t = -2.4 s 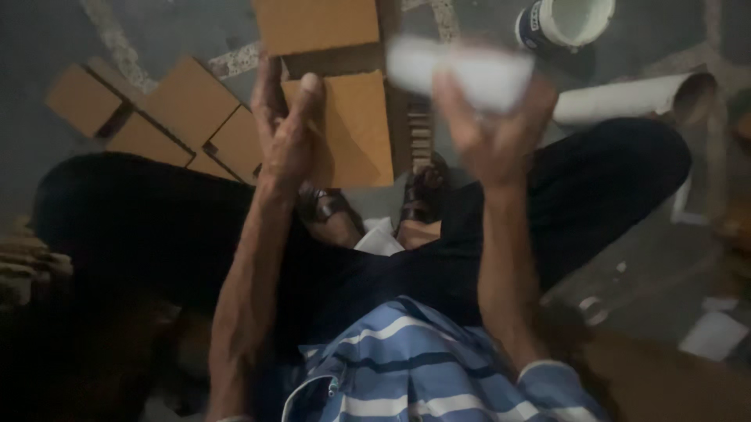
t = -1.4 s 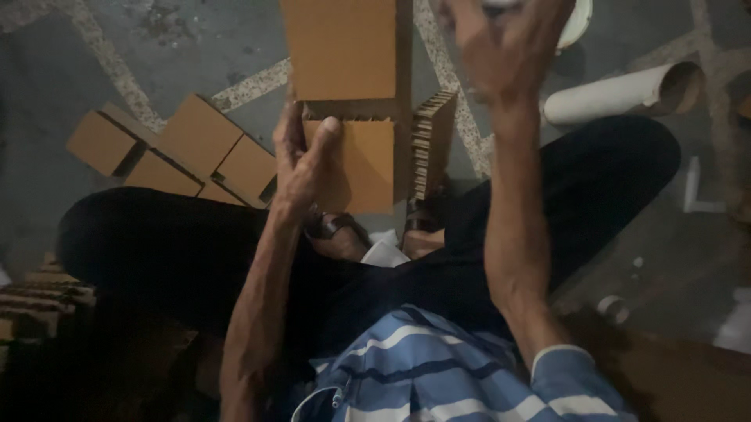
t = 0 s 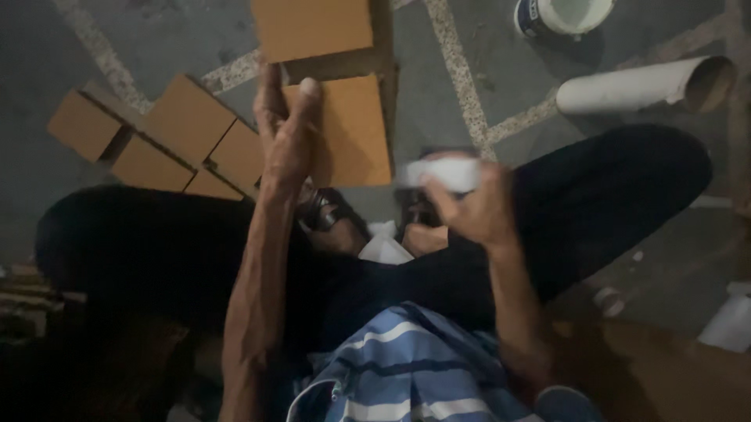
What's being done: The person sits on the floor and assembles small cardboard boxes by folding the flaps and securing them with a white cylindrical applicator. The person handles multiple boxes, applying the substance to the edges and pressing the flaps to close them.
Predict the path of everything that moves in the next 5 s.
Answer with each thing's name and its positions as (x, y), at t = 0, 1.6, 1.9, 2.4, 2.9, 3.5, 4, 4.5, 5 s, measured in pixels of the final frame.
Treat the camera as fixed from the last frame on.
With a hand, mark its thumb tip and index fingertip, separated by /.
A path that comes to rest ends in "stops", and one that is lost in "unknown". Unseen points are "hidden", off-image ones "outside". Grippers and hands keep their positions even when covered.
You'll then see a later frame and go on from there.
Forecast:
white foam applicator block: (444, 176) hidden (575, 33) (440, 95) (406, 1) outside (445, 15) (434, 176) (424, 94)
three-panel honeycomb cardboard piece: (331, 73) (303, 64) (303, 67) (312, 100) (326, 119) (328, 119) (338, 121) (319, 113) (314, 111)
left hand: (312, 88)/(282, 39) (240, 60)/(257, 41) (255, 69)/(272, 48) (266, 80)/(255, 52) (287, 99)/(271, 63) (288, 99)/(273, 60) (298, 96)/(285, 57) (277, 92)/(271, 53) (258, 87)/(268, 63)

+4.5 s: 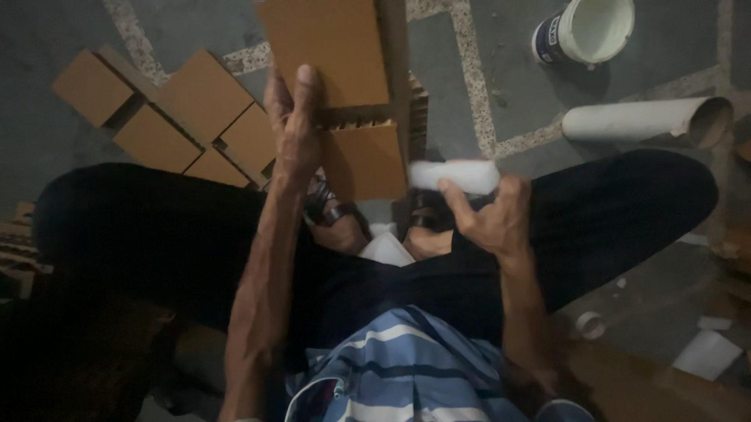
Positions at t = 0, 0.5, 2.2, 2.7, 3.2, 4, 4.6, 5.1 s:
white foam applicator block: (454, 177) (456, 94) hidden hidden hidden (453, 63) outside (494, 57)
three-panel honeycomb cardboard piece: (346, 103) (341, 101) (334, 58) (343, 26) (355, 22) (364, 46) (365, 57) (371, 53)
left hand: (308, 78)/(304, 39) (290, 71)/(299, 48) (263, 52)/(290, 25) (284, 55)/(300, 33) (297, 54)/(315, 25) (339, 89)/(346, 64) (341, 96)/(351, 69) (337, 92)/(346, 65)
right hand: (446, 180)/(460, 170) (445, 114)/(456, 101) unknown

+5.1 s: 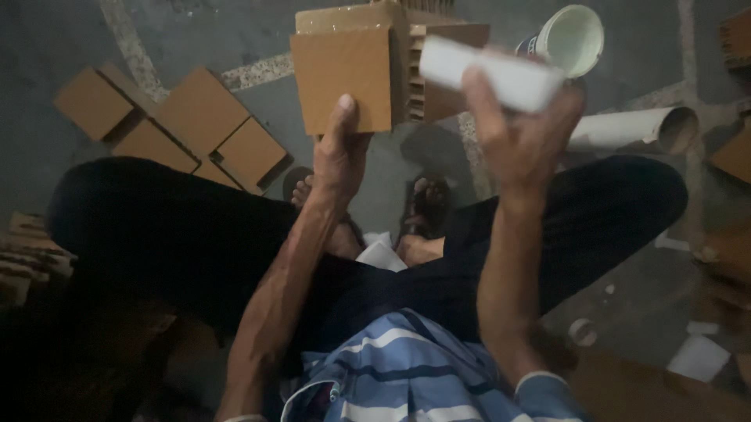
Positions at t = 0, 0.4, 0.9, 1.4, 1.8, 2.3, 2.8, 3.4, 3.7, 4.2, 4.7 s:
white foam applicator block: (490, 74) (436, 144) (442, 91) (456, 68) (565, 80) (593, 40) (509, 70) (395, 110) (378, 117) (365, 71) (384, 113)
three-panel honeycomb cardboard piece: (375, 70) (365, 65) (360, 59) (368, 63) (386, 45) (355, 87) (371, 83) (360, 99) stops
left hand: (344, 105)/(351, 81) (334, 99)/(347, 75) (334, 99)/(348, 77) (343, 97)/(359, 70) (340, 70)/(353, 49) (326, 132)/(300, 132) (345, 130)/(328, 134) (341, 124)/(321, 131) stops
right hand: (461, 86)/(481, 68) (427, 135)/(437, 121) (425, 96)/(460, 73) (440, 75)/(461, 57) (557, 86)/(559, 81) (590, 35)/(623, 28) unknown

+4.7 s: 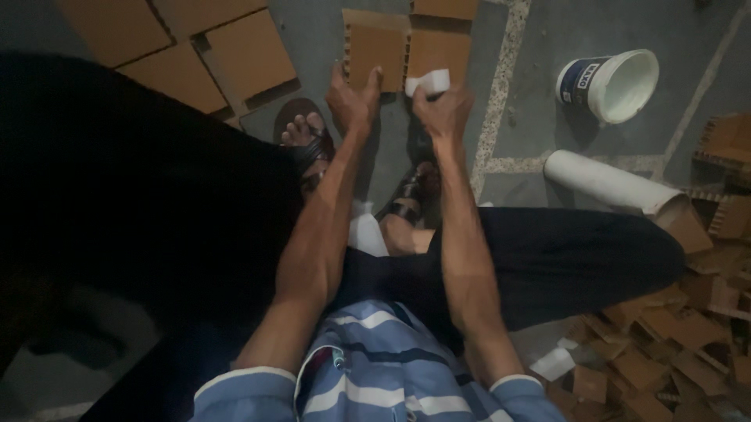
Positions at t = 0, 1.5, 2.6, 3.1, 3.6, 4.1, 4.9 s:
white foam applicator block: (428, 82) hidden (650, 110) (700, 143) (563, 93) (453, 83) (445, 88)
three-panel honeycomb cardboard piece: (408, 47) (409, 65) (419, 39) stops
left hand: (378, 69)/(348, 64) (382, 92)/(354, 74) unknown

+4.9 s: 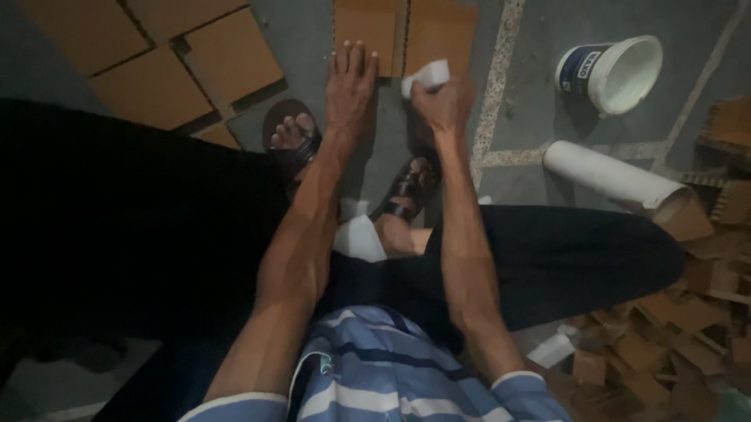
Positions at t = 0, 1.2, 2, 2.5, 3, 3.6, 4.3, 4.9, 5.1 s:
white foam applicator block: (426, 77) (438, 5) (526, 94) (544, 88) (562, 87) (672, 100) (674, 85) (623, 105) (556, 89)
three-panel honeycomb cardboard piece: (399, 30) (396, 30) (414, 2) outside stops
three-panel honeycomb cardboard piece: (129, 23) (129, 23) (129, 23) (129, 23) outside outside (372, 65) (355, 68) (357, 70)
left hand: (365, 86)/(370, 52) (366, 86)/(372, 52) (378, 57)/(351, 33) outside outside outside (403, 24)/outside (360, 98)/(295, 64) (370, 108)/(299, 68)
right hand: (420, 75)/(433, 79) (430, 8)/(443, 14) (523, 85)/(523, 83) (537, 79)/(539, 78) (560, 82)/(570, 82) (681, 93)/(689, 100) (691, 90)/(670, 86) (628, 123)/(612, 107) (562, 103)/(546, 84)

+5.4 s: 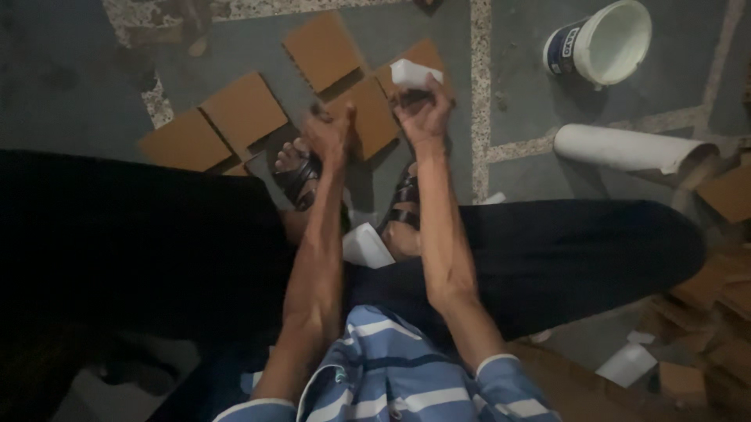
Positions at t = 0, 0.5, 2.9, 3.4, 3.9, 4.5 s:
white foam applicator block: (417, 75) (430, 71) (432, 68) (452, 24) (450, 43) (449, 65)
three-panel honeycomb cardboard piece: (358, 84) (348, 77) (374, 73) (401, 75) (412, 75) (395, 76)
left hand: (353, 105)/(314, 110) (316, 76)/(306, 66) (344, 71)/(344, 54) (364, 72)/(360, 52) (371, 74)/(375, 57) (362, 76)/(364, 60)
right hand: (432, 77)/(418, 71) (435, 73)/(436, 72) (428, 76)/(441, 71) (444, 31)/(457, 24) unknown

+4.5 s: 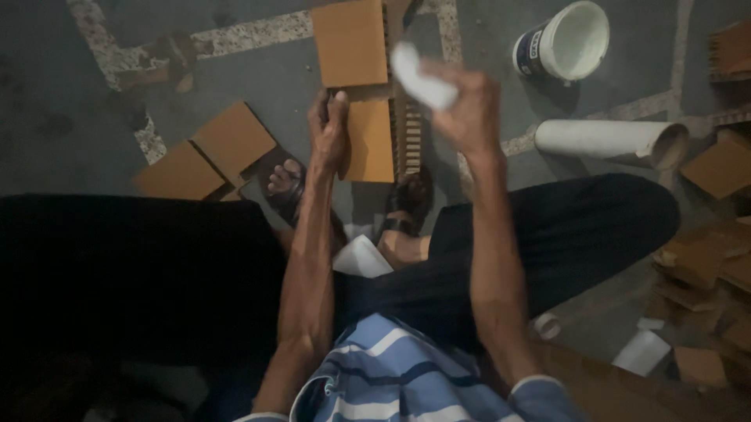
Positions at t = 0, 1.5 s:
white foam applicator block: (422, 79) (430, 118)
right hand: (435, 83)/(426, 53) (437, 129)/(425, 105)

